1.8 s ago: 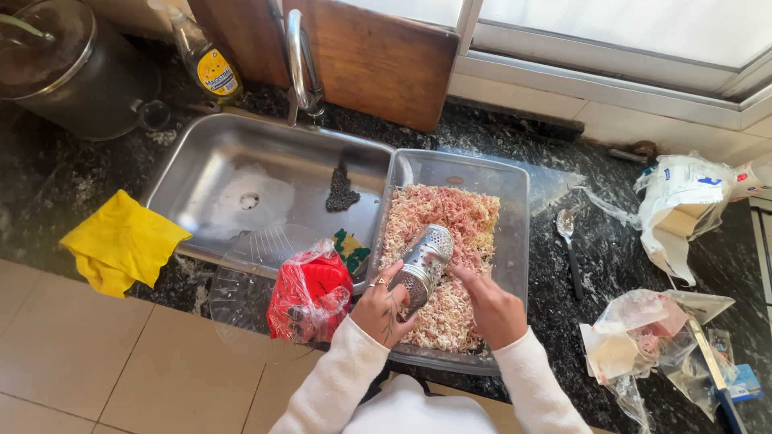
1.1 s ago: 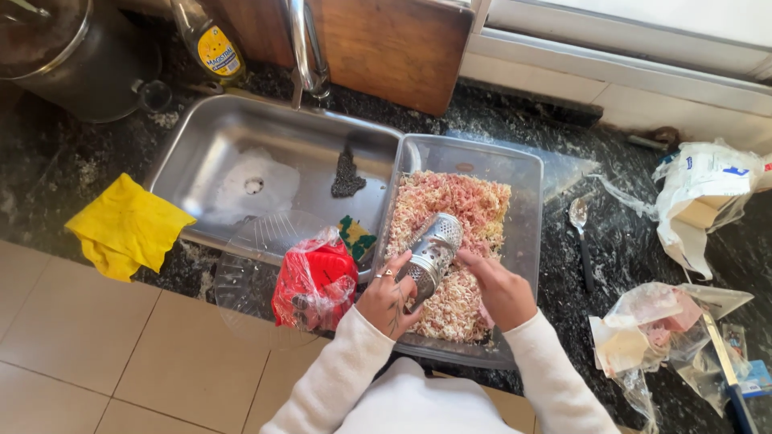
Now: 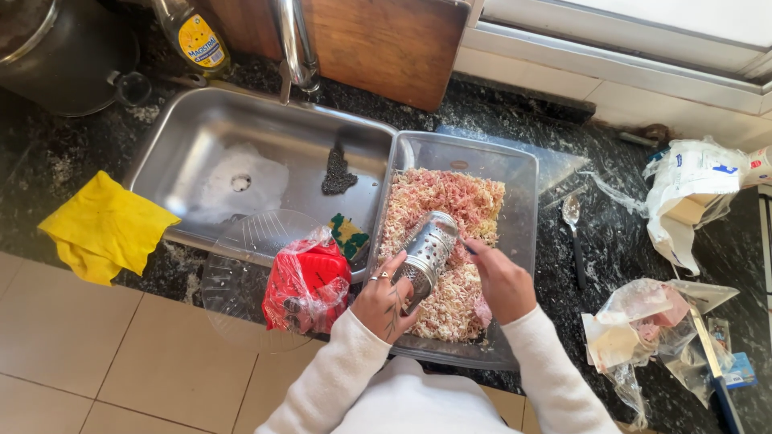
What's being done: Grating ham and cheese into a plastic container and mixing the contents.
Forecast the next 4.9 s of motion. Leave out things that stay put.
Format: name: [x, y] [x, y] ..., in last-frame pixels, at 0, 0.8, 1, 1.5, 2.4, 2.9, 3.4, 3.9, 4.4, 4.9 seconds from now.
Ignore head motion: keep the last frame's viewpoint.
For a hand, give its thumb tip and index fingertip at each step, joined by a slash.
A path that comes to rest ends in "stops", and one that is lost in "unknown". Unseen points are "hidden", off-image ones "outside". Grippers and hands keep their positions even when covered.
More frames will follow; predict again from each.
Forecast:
small blue-handled spoon: [464, 246] [465, 254] [457, 262] [458, 254] [454, 263] [453, 260] [455, 273] [466, 257] [454, 274] [454, 274]
left hand: [418, 309]/[405, 295] [423, 305]/[402, 290] [423, 306]/[402, 289] [422, 305]/[401, 287] [421, 306]/[400, 288] [420, 304]/[400, 288] [422, 302]/[396, 284] [422, 302]/[397, 288] [423, 302]/[396, 286] [423, 301]/[396, 281]
right hand: [472, 258]/[469, 243] [475, 272]/[470, 252] [466, 277]/[460, 254] [471, 276]/[465, 253] [462, 276]/[458, 255] [464, 276]/[457, 253] [465, 288]/[460, 266] [474, 275]/[470, 252] [464, 291]/[460, 271] [464, 288]/[460, 269]

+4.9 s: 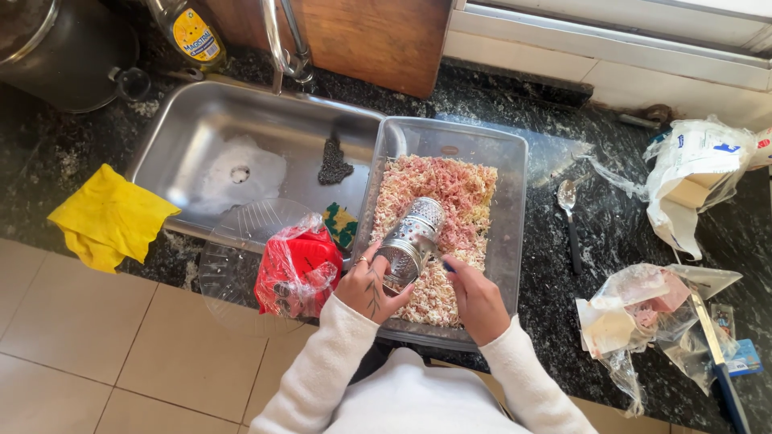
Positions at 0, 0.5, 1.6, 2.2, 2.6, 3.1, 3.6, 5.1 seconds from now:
small blue-handled spoon: [442, 262] [455, 252] [447, 257] [472, 245] [480, 245] [486, 252] [489, 262] [525, 238]
left hand: [410, 289]/[383, 269] [411, 287]/[383, 268] [412, 285]/[383, 267] [386, 269]/[362, 227] [368, 224]/[364, 209] [342, 186]/[353, 190] [344, 184]/[350, 192] [340, 192]/[343, 199]
right hand: [452, 276]/[447, 257] [463, 270]/[462, 251] [456, 271]/[452, 254] [478, 264]/[479, 245] [484, 266]/[484, 248] [495, 267]/[489, 248] [491, 273]/[480, 256] [540, 258]/[536, 234]

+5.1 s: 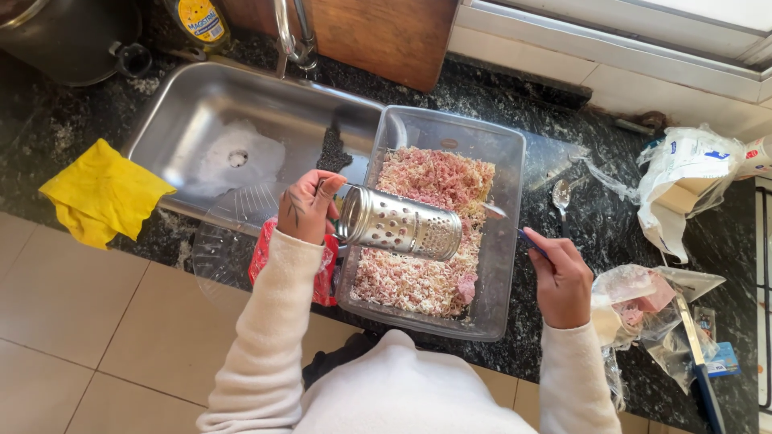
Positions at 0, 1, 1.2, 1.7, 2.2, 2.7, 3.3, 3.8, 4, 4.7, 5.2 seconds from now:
cylindrical metal grater: [401, 224] [398, 214] [411, 225] [420, 242] [417, 237] [418, 238] [416, 237] [392, 215] [399, 216] [404, 212] [388, 229]
small blue-handled spoon: [519, 231] [503, 238] [484, 241] hidden hidden hidden hidden [475, 234] [488, 236] [498, 229] [502, 238]
left hand: [341, 175]/[343, 184] [326, 171]/[334, 180] [334, 177]/[345, 185] [348, 190]/[359, 201] [346, 187]/[356, 199] [348, 184]/[356, 197] [343, 182]/[352, 195] [361, 194]/[354, 189] [418, 222]/[411, 208] [428, 266]/[439, 249] [396, 265]/[400, 244]
right hand: [533, 251]/[531, 228] [530, 261]/[518, 238] [490, 253]/[480, 233] [455, 257]/[452, 246] [472, 248]/[462, 233] [469, 253]/[461, 238] [466, 249]/[461, 229] [491, 248]/[492, 237] [503, 249]/[506, 238] [513, 252]/[516, 237] [524, 259]/[529, 263]

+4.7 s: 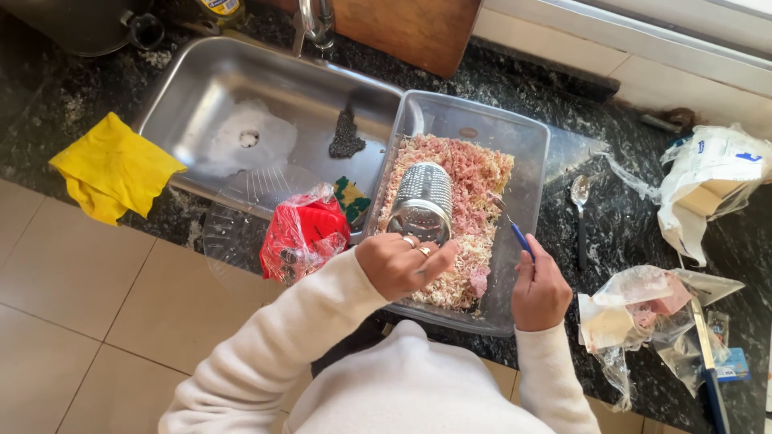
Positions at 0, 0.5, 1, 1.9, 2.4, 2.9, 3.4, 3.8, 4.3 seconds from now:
cylindrical metal grater: [422, 205] [406, 222] [410, 227] [439, 209] [434, 224] [421, 222] [406, 201] [405, 198] [424, 226]
small blue-handled spoon: [514, 227] [516, 236] [510, 234] [517, 209] [506, 203] [496, 197] [486, 199] [490, 206] [498, 195]
left hand: [444, 262]/[457, 244] [412, 259]/[418, 238] [396, 236]/[389, 215] [472, 298]/[469, 258] [461, 303]/[455, 263] [457, 304]/[451, 266] [433, 231]/[413, 201] [437, 239]/[432, 209] [422, 313]/[430, 304]
right hand: [528, 250]/[532, 235] [538, 258]/[543, 262] [531, 260]/[537, 259] [538, 227]/[534, 208] [492, 204]/[486, 198] [510, 204]/[506, 196] [496, 204]/[492, 198] [505, 210]/[501, 204] [518, 182]/[507, 188]

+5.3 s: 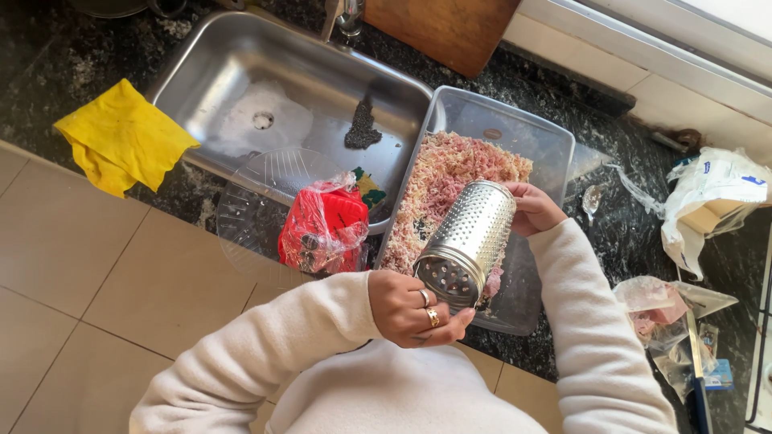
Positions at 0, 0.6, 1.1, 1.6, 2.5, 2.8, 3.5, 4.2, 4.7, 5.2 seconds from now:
cylindrical metal grater: [467, 242] [447, 235] [464, 237] [455, 235] [448, 213] [482, 210] [667, 193] [602, 168] [613, 161] [613, 161]
small blue-handled spoon: hidden [509, 188] [498, 185] [494, 189] [553, 215] [560, 233] [562, 303] [561, 317] stops
large black-handled spoon: [591, 211] [591, 211] [591, 211] [591, 211] [591, 211] [591, 211] [591, 211] [594, 230] [622, 257] [611, 237]
left hand: [460, 327]/[467, 314] [445, 314]/[450, 296] [452, 319]/[460, 307] [451, 318]/[458, 301] [405, 235]/[398, 216] [449, 229]/[439, 203] [719, 169]/[683, 150] [642, 150]/[626, 132] [643, 170]/[668, 94] [417, 253]/[400, 227]
right hand: [505, 198]/[491, 193] [544, 174]/[540, 176] [500, 188]/[493, 191] [500, 184]/[495, 186] [594, 223]/[590, 220] [586, 252]/[589, 247] [542, 334]/[551, 332] [558, 255]/[582, 245] [595, 273]/[610, 268] [595, 262]/[608, 242]

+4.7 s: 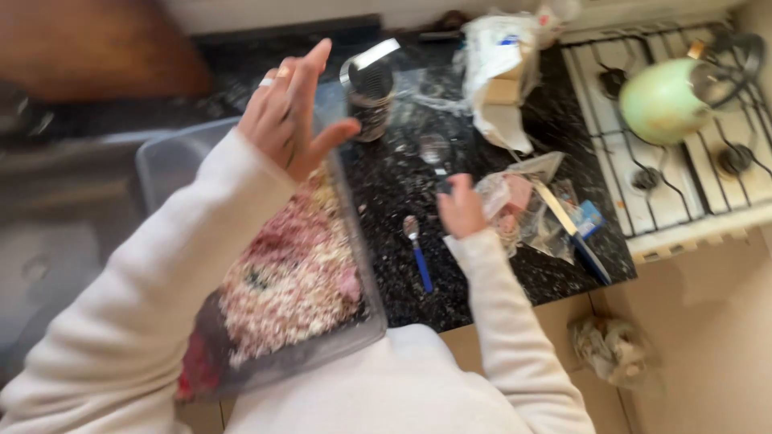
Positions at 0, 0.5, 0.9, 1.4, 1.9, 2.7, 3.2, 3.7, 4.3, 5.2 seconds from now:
large black-handled spoon: [442, 176] [362, 218] [282, 218] [272, 325] [252, 189] [265, 185] [271, 318] [301, 240] [277, 229] [270, 251]
left hand: [356, 126]/[314, 42] [218, 341]/[187, 325] [224, 374]/[222, 352] [222, 368]/[209, 332] [223, 366]/[211, 329] [220, 363]/[211, 326] [223, 357]/[212, 324] [221, 356]/[214, 322] [221, 357]/[215, 323] [226, 344]/[219, 316]
right hand: [443, 193]/[453, 180] [397, 220]/[395, 195] [331, 219]/[328, 218] [342, 306]/[322, 297] [303, 182]/[284, 175] [294, 180]/[294, 174] [337, 305]/[326, 298] [356, 228]/[352, 220] [337, 232]/[331, 223] [338, 264]/[333, 246]

